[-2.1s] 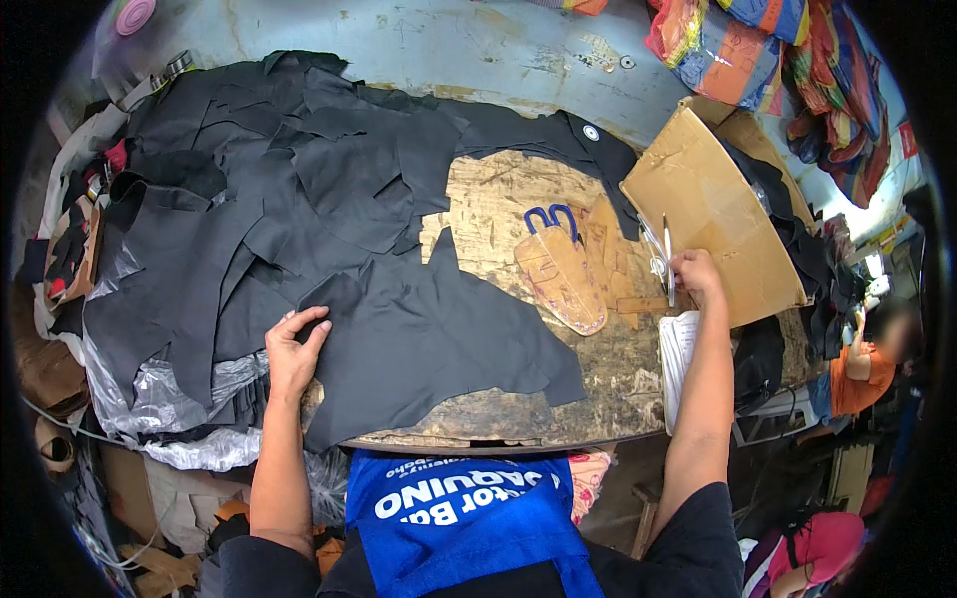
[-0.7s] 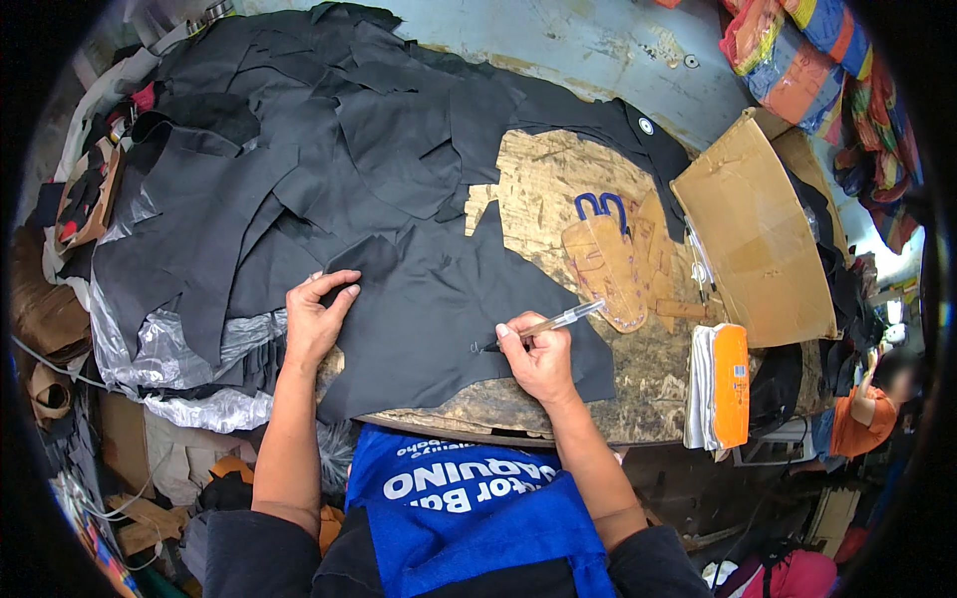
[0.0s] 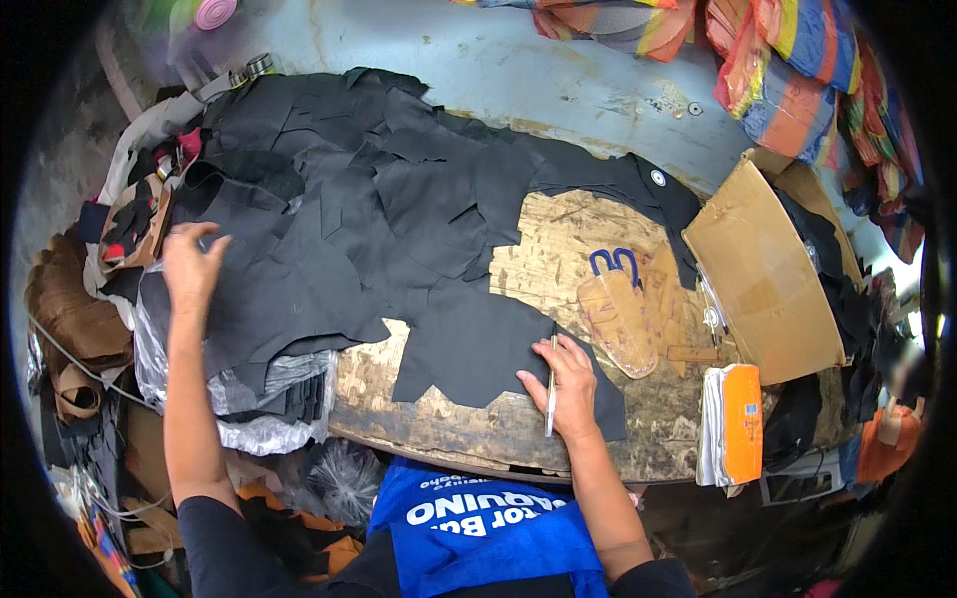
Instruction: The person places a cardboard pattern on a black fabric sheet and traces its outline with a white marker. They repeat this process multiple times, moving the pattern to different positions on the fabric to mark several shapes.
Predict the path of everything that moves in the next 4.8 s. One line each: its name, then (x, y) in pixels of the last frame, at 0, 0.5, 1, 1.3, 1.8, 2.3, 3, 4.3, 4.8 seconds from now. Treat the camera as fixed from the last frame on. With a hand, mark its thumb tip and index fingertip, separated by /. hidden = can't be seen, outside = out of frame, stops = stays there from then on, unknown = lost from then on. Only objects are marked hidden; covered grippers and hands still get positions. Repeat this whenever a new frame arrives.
clear-barrelled marker pen: (550, 392) (563, 378) (569, 365) (541, 353) (673, 347) (688, 386) (641, 405) (751, 444) (767, 441)
wide jagged black fabric sheet: (269, 299) (225, 300) stops
long notched black fabric sheet: (429, 212) (440, 201) (448, 352) (443, 380) (499, 378) (481, 363) (478, 387) (491, 394) (499, 421)
left hand: (220, 235)/(209, 224) (439, 166)/(444, 146) (371, 290)/(443, 249) (353, 438)/(438, 413) (348, 372)/(380, 355) (343, 375)/(346, 328) (559, 475)/(567, 424) (372, 431)/(331, 346) (364, 433)/(315, 325)
right hand: (523, 374)/(539, 348) (530, 365)/(553, 339) (628, 356)/(544, 326) (549, 317)/(469, 297) (689, 346)/(667, 310) (644, 337)/(663, 335) (626, 382)/(636, 372) (749, 393)/(766, 402) (765, 388)/(786, 401)

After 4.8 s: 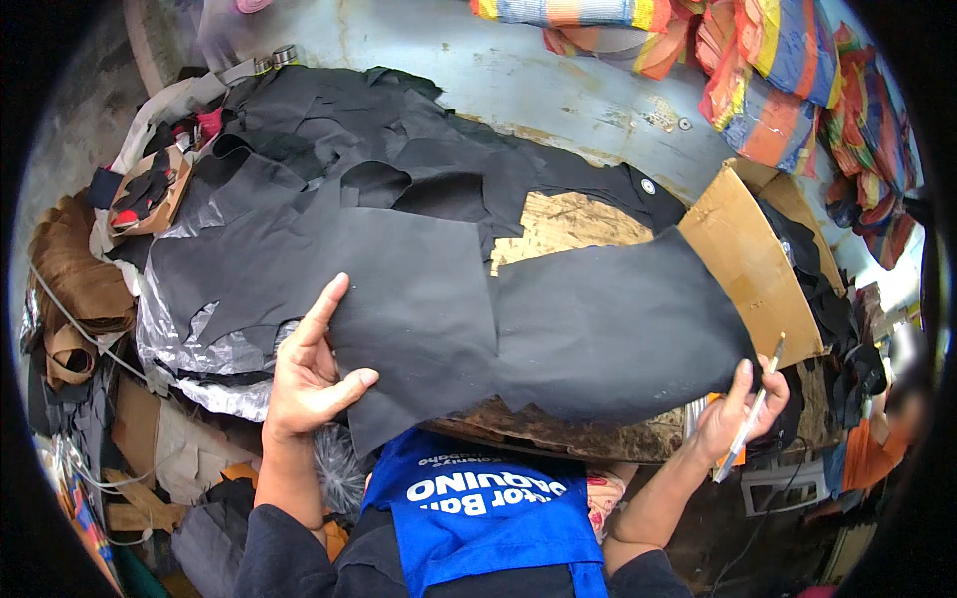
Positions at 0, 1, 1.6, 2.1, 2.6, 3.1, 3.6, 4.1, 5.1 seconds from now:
clear-barrelled marker pen: (749, 414) (647, 339) (684, 319) (625, 320) (615, 335) (497, 374) (584, 344) (508, 361) (677, 391)
tan cardboard shoe pattern: hidden (615, 295) (636, 284) (580, 272) (528, 325) (463, 364) (470, 344) (469, 341) (662, 344)
long notched black fabric sheet: (516, 326) (535, 343) (523, 334) (523, 334) (523, 334) (523, 334) (523, 334) (523, 334) (253, 243)
left hand: (376, 380)/(341, 276) (439, 363)/(434, 326) (430, 347)/(398, 299) (547, 375)/(523, 329) (420, 323)/(419, 302) (457, 321)/(454, 293) (457, 299)/(462, 284) (454, 290)/(457, 270) (259, 199)/(252, 181)
right hand: (744, 365)/(764, 375) (650, 333)/(659, 328) (668, 302)/(678, 297) (614, 296)/(625, 297) (571, 306)/(579, 294) (481, 365)/(483, 342) (561, 310)/(559, 305) (484, 354)/(507, 323) (671, 369)/(685, 368)

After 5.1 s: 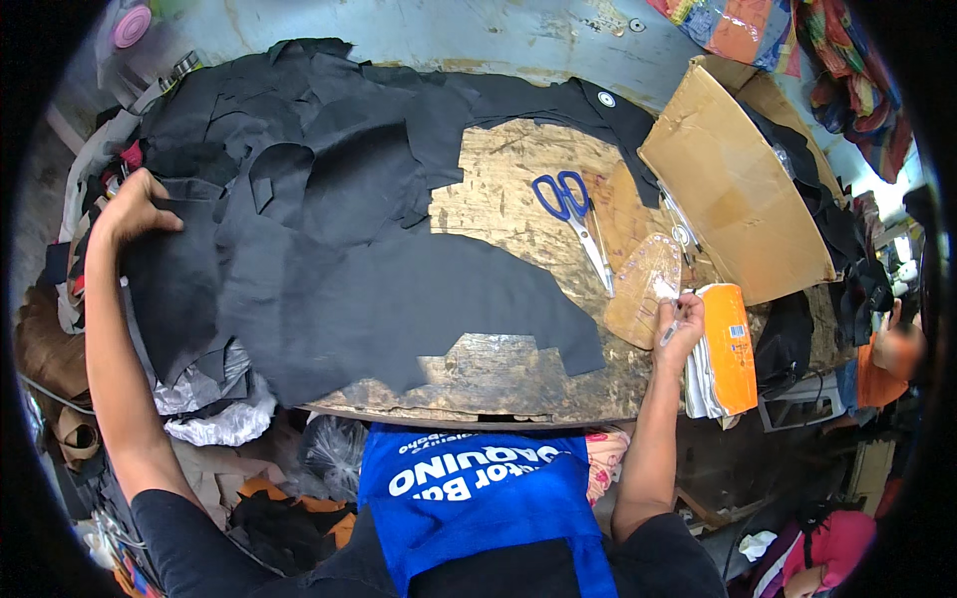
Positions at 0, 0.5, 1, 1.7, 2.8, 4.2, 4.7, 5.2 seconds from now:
clear-barrelled marker pen: (673, 326) (666, 327) (665, 326) (632, 306) (735, 358) (591, 379) (574, 388) (583, 413)
long notched black fabric sheet: (173, 277) (176, 237) stops
large irregular black fabric sheet: (356, 182) (356, 176) (305, 111) (432, 351) (390, 352) (430, 298) (405, 261) (402, 265)
left hand: (174, 226)/(164, 211) (334, 139)/(308, 144) outside (237, 299)/(284, 285) (194, 267)/(195, 254) (402, 303)/(399, 261) (562, 364)/(556, 314) (429, 348)/(410, 303)
right hand: (663, 301)/(679, 299) (659, 301)/(672, 299) (658, 300)/(670, 297) (606, 273)/(626, 271) (706, 317)/(728, 322) (595, 341)/(603, 345) (579, 354)/(583, 352) (581, 386)/(584, 386)

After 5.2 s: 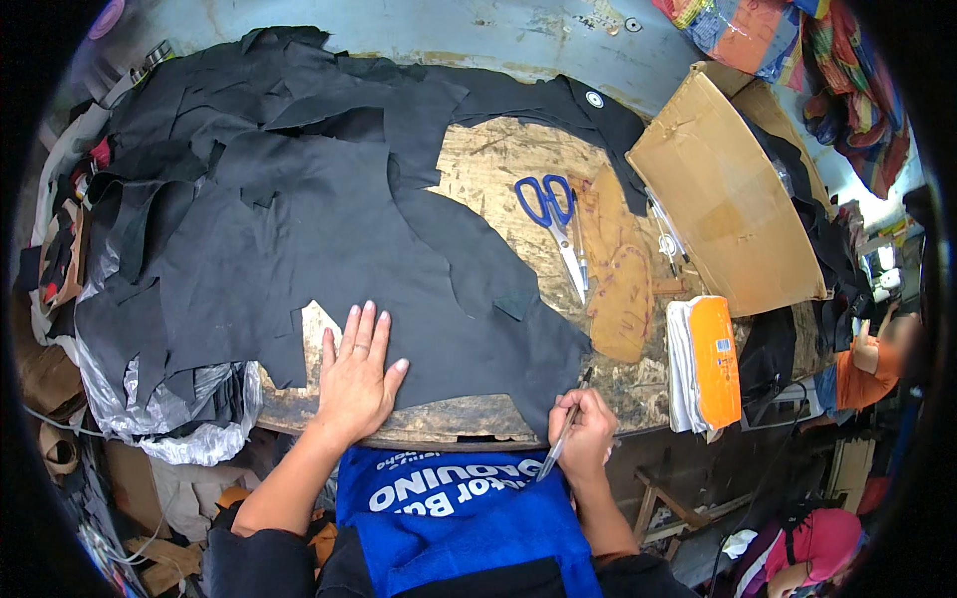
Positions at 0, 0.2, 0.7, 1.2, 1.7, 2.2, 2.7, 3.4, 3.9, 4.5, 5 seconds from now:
clear-barrelled marker pen: (565, 429) (610, 406) (665, 397) (489, 425) (518, 392) (520, 395) (520, 396) (517, 402) (517, 402) (488, 369) (444, 342)
tan cardboard shoe pattern: (619, 302) (619, 302) (662, 325) (448, 368) (438, 355) (436, 348) (438, 352) (440, 353) (440, 349) stops
large irregular black fabric sheet: (374, 284) (350, 272) stops
left hand: (403, 363)/(383, 315) (397, 386)/(381, 347) (390, 388)/(385, 382) (407, 397)/(389, 348) (397, 376)/(381, 334) (474, 434)/(469, 384) (466, 433)/(425, 364) (449, 420)/(425, 369) (476, 435)/(470, 389) (497, 457)/(469, 392) (497, 456)/(473, 394)
right hand: (563, 401)/(567, 402) (607, 375)/(616, 366) (649, 332)/(652, 329) (476, 405)/(490, 387) (498, 371)/(501, 361) (496, 375)/(502, 363) (495, 380)/(502, 367) (485, 390)/(503, 373) (486, 391)/(502, 374) (437, 385)/(434, 378) (408, 380)/(427, 379)

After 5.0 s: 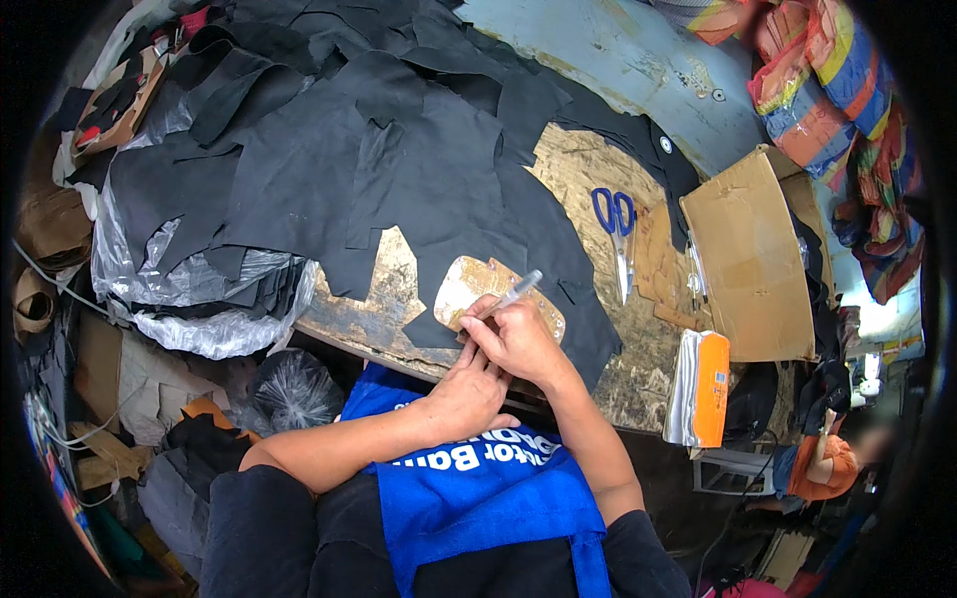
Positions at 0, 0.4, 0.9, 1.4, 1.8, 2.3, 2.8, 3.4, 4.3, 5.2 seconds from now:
clear-barrelled marker pen: (505, 299) (481, 242) (536, 232) (539, 256) (579, 360) (513, 356) (520, 360) (617, 371) (549, 266) (530, 264)
tan cardboard shoe pattern: (498, 302) (499, 307) (489, 300) (488, 300) (497, 306) (505, 306) (504, 306) (431, 339) (437, 285) (353, 293)
left hand: (513, 421)/(507, 358) (514, 418)/(509, 354) (516, 397)/(519, 329) (509, 394)/(519, 326) (528, 353)/(523, 311) (531, 279)/(518, 305) (529, 296)/(518, 293) (399, 348)/(407, 281) (366, 268)/(385, 251) (298, 274)/(304, 256)
right hand: (463, 324)/(477, 330) (446, 267)/(454, 271) (499, 242)/(503, 250) (513, 257)/(517, 261) (558, 342)/(563, 344) (466, 349)/(470, 341) (488, 349)/(492, 348) (592, 340)/(591, 328) (486, 259)/(488, 258) (478, 259)/(479, 266)

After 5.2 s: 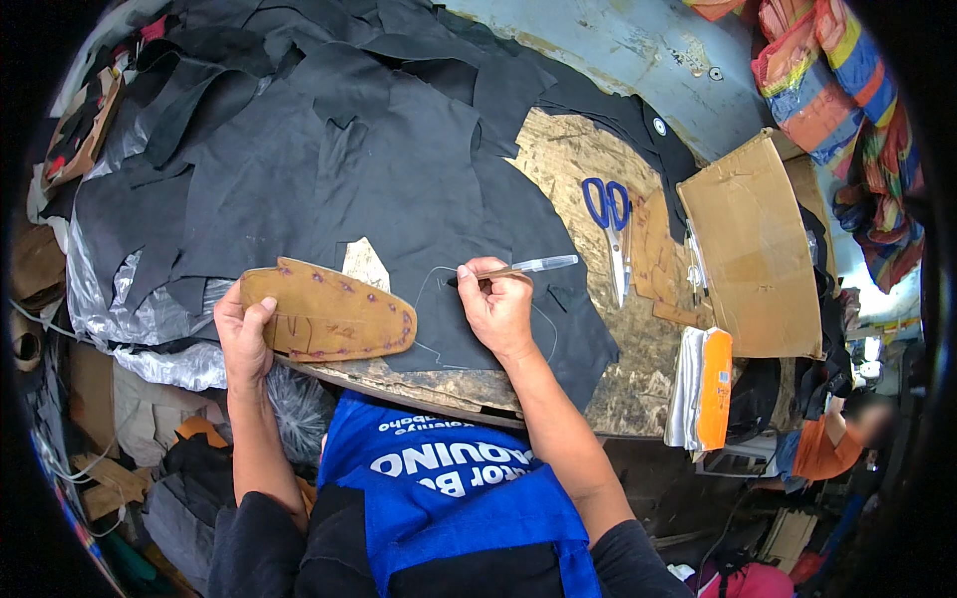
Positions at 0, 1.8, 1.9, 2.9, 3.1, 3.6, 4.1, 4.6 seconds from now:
clear-barrelled marker pen: (516, 269) (758, 349) (762, 349) (780, 371) (794, 356) (566, 456) (658, 388) (659, 387)
tan cardboard shoe pattern: (326, 312) (301, 100) (295, 91) (299, 18) (365, 184) (464, 428) (637, 297) (637, 300)
large irregular black fabric sheet: (407, 209) (512, 274) (514, 269) (516, 278) (564, 297) (512, 322) (512, 322) (533, 321)
left hand: (266, 298)/(271, 278) (208, 81)/(239, 53) (197, 68)/(230, 39) (181, 17)/outside (241, 172)/(289, 141) (400, 392)/(401, 372) (409, 212)/(395, 210) (394, 221)/(391, 199)
right hand: (458, 267)/(461, 273) (723, 319)/(744, 309) (727, 316)/(748, 306) (747, 329)/(770, 320) (761, 314)/(780, 306) (506, 461)/(511, 423) (640, 333)/(652, 326) (644, 333)/(654, 325)

